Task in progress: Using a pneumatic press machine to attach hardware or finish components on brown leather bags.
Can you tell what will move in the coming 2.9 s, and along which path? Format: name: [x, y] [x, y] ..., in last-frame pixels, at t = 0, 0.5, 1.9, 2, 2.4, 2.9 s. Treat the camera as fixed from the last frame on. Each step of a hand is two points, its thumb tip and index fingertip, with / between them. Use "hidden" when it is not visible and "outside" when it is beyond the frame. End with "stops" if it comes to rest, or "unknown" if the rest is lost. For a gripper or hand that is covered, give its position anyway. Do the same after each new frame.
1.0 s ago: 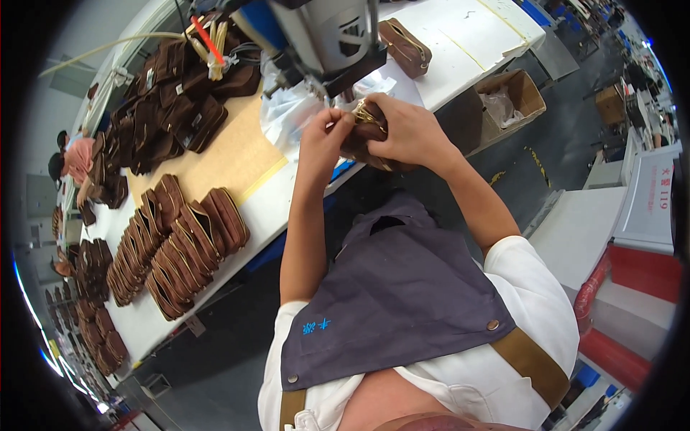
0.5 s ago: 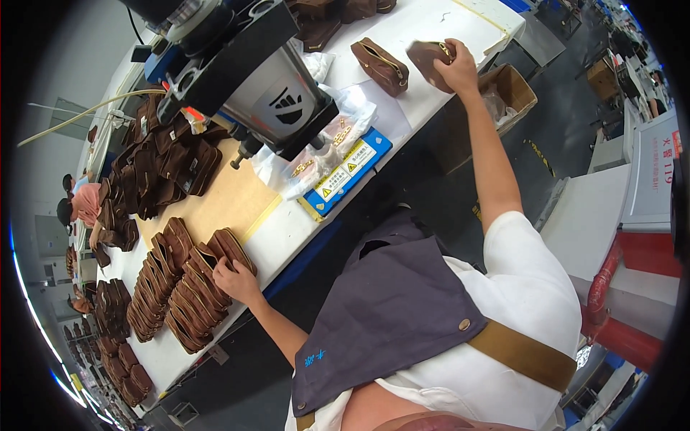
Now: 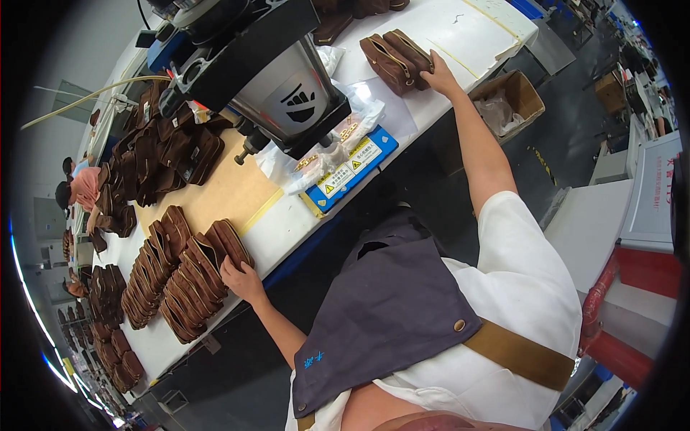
brown leather zip pouch: [230, 245] [230, 245] [236, 236] [236, 235] [257, 224] [261, 233]
left hand: [242, 265]/[226, 258] [246, 252]/[231, 253] [247, 242]/[232, 242] [244, 244]/[232, 248] [248, 246]/[243, 237] [276, 224]/[252, 216]
right hand: [420, 73]/[430, 50] [356, 114]/[356, 110] outside outside outside outside

